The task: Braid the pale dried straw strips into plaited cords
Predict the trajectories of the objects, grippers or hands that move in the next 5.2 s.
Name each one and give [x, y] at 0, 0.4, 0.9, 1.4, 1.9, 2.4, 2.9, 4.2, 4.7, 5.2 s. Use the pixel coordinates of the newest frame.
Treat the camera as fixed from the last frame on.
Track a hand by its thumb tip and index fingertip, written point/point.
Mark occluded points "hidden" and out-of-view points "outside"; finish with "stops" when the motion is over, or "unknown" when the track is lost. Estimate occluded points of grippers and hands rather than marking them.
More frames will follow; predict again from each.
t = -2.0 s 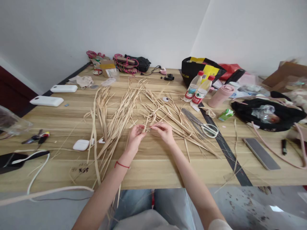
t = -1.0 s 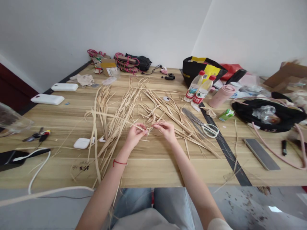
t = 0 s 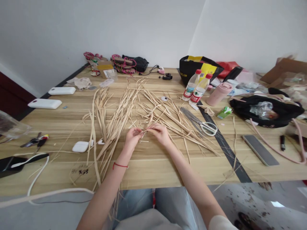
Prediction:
left hand: [144, 134]/[140, 132] [142, 133]/[140, 132] [142, 133]/[141, 130] [143, 134]/[144, 129] [146, 134]/[143, 132] [143, 135]/[142, 133] [142, 134]/[141, 129] [145, 136]/[144, 128] [144, 138]/[146, 129] [145, 140]/[146, 132]

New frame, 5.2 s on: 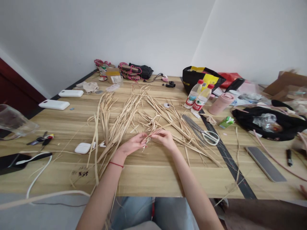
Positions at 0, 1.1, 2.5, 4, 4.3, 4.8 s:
left hand: [146, 145]/[148, 137] [148, 143]/[146, 137] [148, 139]/[146, 138] [149, 138]/[147, 136] [145, 138]/[146, 137] [145, 140]/[148, 137]

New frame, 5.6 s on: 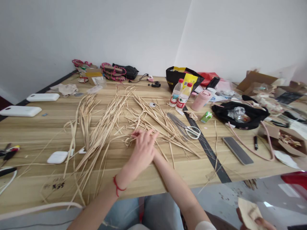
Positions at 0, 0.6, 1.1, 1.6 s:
left hand: [151, 145]/[159, 133] [193, 175]/[195, 154] [166, 161]/[170, 162] [166, 162]/[165, 164]

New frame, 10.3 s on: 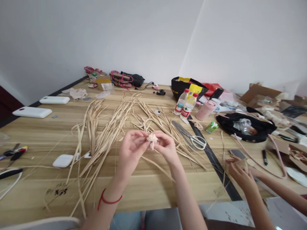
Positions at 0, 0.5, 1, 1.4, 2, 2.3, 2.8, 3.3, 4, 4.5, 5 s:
pale straw braid with loose strip ends: [143, 139] [143, 137] [143, 137] [143, 137] [143, 137] [142, 137] [138, 138] [139, 141] [140, 143] [137, 141] [137, 141]
small pale woven straw ornament: [152, 139] [187, 161] [235, 192] [193, 125] [188, 125] stops
left hand: [151, 140]/[144, 135] [128, 167]/[125, 151] [126, 152]/[123, 142] [121, 155]/[120, 147] [142, 151]/[147, 149] [142, 144]/[145, 144] [139, 140]/[139, 138] [140, 143]/[139, 141] [140, 145]/[140, 142] [137, 143]/[138, 142] [137, 143]/[138, 141]

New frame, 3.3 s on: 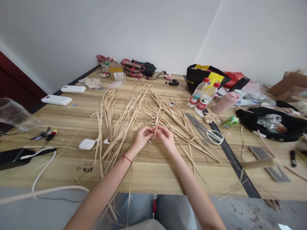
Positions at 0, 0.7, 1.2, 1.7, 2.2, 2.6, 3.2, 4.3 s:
pale straw braid with loose strip ends: [154, 132] [154, 134] [152, 132] [152, 132] [153, 132] [154, 133] [153, 132] [145, 127]
left hand: [154, 134]/[153, 132] [154, 135]/[154, 133] [151, 134]/[152, 133] [151, 134]/[152, 132] [151, 134]/[152, 133] [153, 135]/[151, 136] [152, 136]/[150, 133] [146, 129]/[142, 126]
right hand: [157, 132]/[156, 127] [154, 135]/[160, 131] [157, 136]/[159, 132] [167, 129]/[166, 129] [165, 130]/[165, 127] [169, 127]/[167, 127] [169, 126]/[168, 128] [165, 136]/[169, 139]

